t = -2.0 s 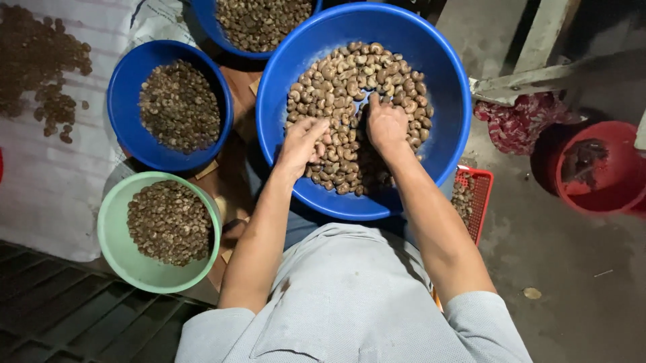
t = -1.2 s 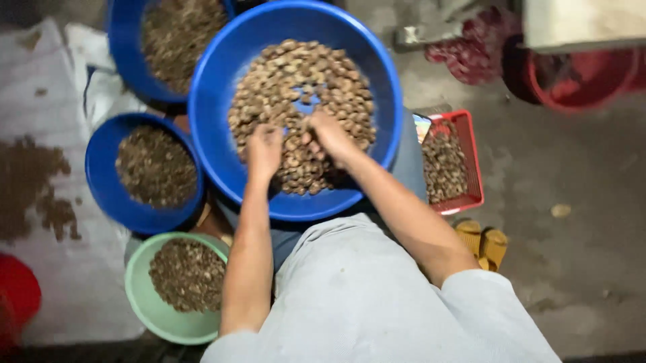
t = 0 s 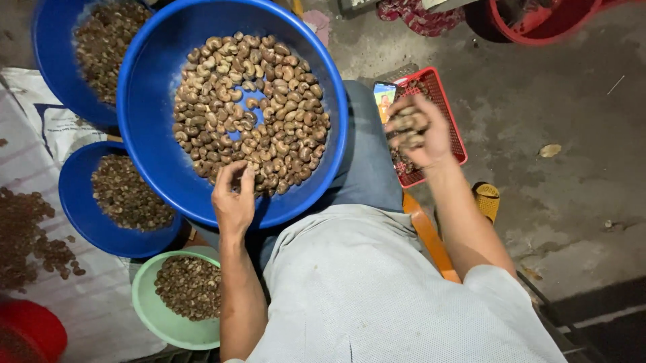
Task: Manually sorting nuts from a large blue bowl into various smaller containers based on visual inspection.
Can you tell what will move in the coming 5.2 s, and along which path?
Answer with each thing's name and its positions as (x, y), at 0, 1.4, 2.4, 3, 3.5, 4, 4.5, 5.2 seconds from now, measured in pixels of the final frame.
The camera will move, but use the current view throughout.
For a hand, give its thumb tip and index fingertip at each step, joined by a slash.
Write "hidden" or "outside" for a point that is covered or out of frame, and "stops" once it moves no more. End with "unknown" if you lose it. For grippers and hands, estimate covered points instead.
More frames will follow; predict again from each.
left hand: (248, 169)/(247, 165) (257, 127)/(247, 123) (217, 143)/(215, 141) (234, 147)/(227, 143) (220, 139)/(219, 132) (215, 136)/(212, 112) (186, 140)/(183, 126) (145, 146)/(151, 138)
right hand: (419, 89)/(393, 102) (296, 122)/(286, 111) (280, 116)/(275, 107) (271, 125)/(273, 112) (247, 107)/(258, 113) (274, 134)/(255, 126) (228, 91)/(206, 81) (213, 77)/(222, 94)

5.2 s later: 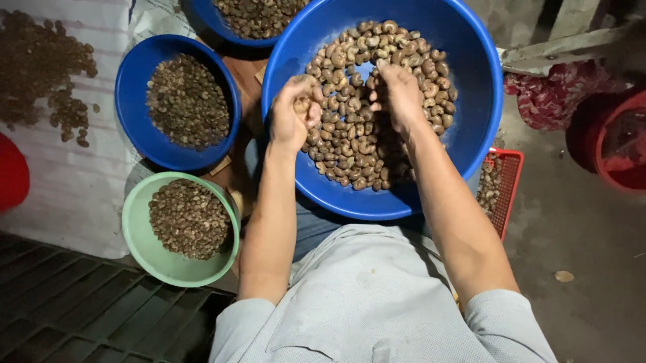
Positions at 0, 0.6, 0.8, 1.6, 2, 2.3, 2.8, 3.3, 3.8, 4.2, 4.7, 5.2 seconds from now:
handful of cashew nuts: hidden hidden hidden (391, 130) (435, 149) (428, 154) (422, 150) hidden hidden hidden hidden hidden
handful of cashew nuts: (302, 105) hidden hidden hidden hidden (304, 126) hidden hidden hidden hidden hidden hidden
left hand: (304, 83)/(313, 79) (312, 101)/(312, 88) (310, 105)/(305, 92) (318, 119)/(307, 110) (332, 107)/(328, 102) (286, 92)/(315, 99) (312, 122)/(308, 125) (340, 117)/(341, 115) (347, 122)/(343, 132) (340, 123)/(340, 128) (344, 122)/(342, 126) (346, 121)/(344, 128)
right hand: (383, 62)/(379, 80) (353, 71)/(359, 90) (354, 90)/(349, 86) (395, 95)/(390, 106) (452, 119)/(428, 135) (438, 122)/(422, 136) (427, 125)/(414, 135) (416, 135)/(412, 144) (409, 130)/(404, 109) (409, 90)/(410, 73) (387, 97)/(391, 91) (392, 66)/(389, 84)

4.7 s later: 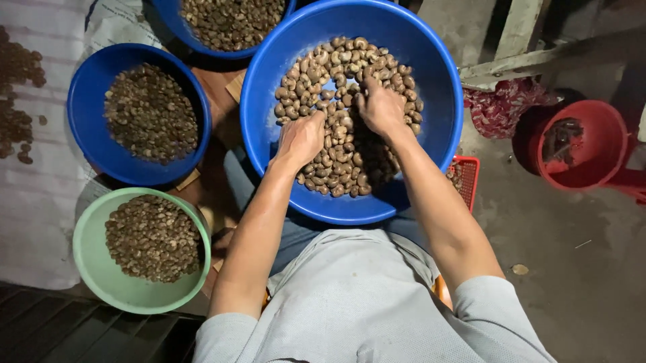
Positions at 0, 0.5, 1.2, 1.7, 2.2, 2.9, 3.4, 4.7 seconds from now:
handful of cashew nuts: hidden hidden (384, 108) (363, 128) (343, 145) (414, 168) (469, 185) hidden
left hand: (321, 123)/(319, 127) (323, 122)/(321, 129) (322, 123)/(325, 124) (322, 123)/(324, 125) (320, 114)/(324, 114) (391, 158)/(389, 154) (337, 157)/(337, 150) (352, 169)/(351, 153)
right hand: (359, 99)/(363, 94) (364, 69)/(362, 86) (391, 77)/(378, 83) (359, 95)/(358, 86) (345, 122)/(342, 128) (369, 136)/(360, 154) (494, 161)/(468, 167) (416, 135)/(422, 118)

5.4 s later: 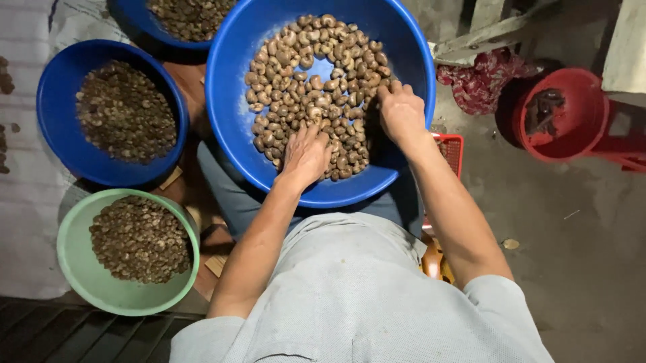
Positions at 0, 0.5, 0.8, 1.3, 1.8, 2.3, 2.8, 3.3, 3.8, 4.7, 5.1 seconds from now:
left hand: (335, 142)/(321, 148) (337, 148)/(321, 145) (335, 144)/(319, 148) (332, 145)/(323, 144) (331, 147)/(322, 142) (270, 93)/(266, 57) (280, 138)/(282, 134) (273, 97)/(267, 93) (233, 77)/(241, 63) (275, 101)/(258, 101) (266, 89)/(267, 101)
right hand: (385, 106)/(386, 95) (377, 105)/(381, 96) (370, 107)/(386, 90) (379, 68)/(367, 57) (339, 90)/(348, 86) (344, 109)/(343, 101) (358, 153)/(357, 136) (350, 153)/(354, 146) (356, 151)/(361, 137) (351, 153)/(358, 149) (353, 152)/(359, 146)

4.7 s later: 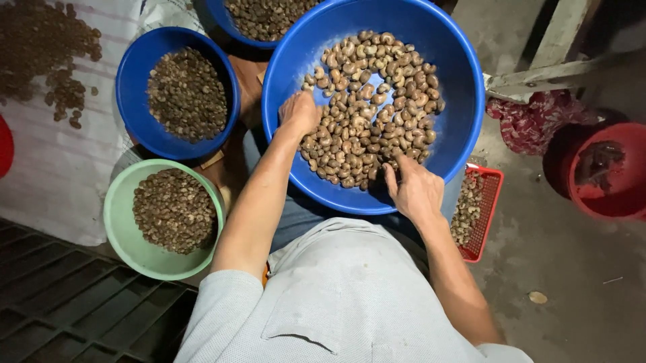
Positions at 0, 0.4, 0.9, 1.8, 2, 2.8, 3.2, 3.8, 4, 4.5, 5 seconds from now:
handful of cashew nuts: hidden hidden hidden (310, 104) (307, 104) (297, 105) (284, 104) (281, 107) (282, 106) (295, 111) hidden
left hand: (325, 106)/(310, 104) (321, 92)/(319, 103) (304, 88)/(300, 73) (321, 78)/(322, 93) (323, 98)/(317, 108) (288, 89)/(302, 94) (284, 82)/(294, 91) (276, 79)/(290, 92) (279, 81)/(292, 92) (301, 90)/(311, 87) (326, 90)/(328, 84)
right hand: (388, 165)/(396, 163) (391, 165)/(397, 161) (392, 165)/(399, 155) (394, 164)/(403, 153) (392, 162)/(397, 157) (378, 155)/(367, 132) (334, 143)/(317, 124) (310, 105)/(308, 96) (309, 102)/(309, 94) (349, 99)/(362, 81) (354, 140)/(355, 132)

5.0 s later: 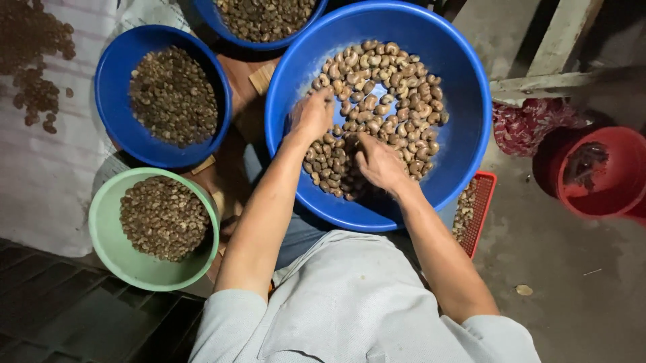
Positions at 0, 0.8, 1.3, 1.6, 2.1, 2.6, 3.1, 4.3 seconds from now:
handful of cashew nuts: hidden hidden (317, 117) (303, 140) (305, 144) (310, 147) (318, 148) (320, 152)
left hand: (330, 103)/(331, 96) (337, 83)/(332, 92) (317, 85)/(324, 90) (295, 121)/(312, 120) (307, 123)/(318, 124) (311, 129)/(321, 128) (322, 127)/(327, 134) (326, 132)/(328, 137)
right hand: (359, 154)/(358, 145) (363, 143)/(368, 141) (358, 119)/(363, 105) (348, 85)/(351, 72) (383, 81)/(367, 88) (351, 96)/(347, 87) (407, 73)/(393, 91) (353, 103)/(353, 96)

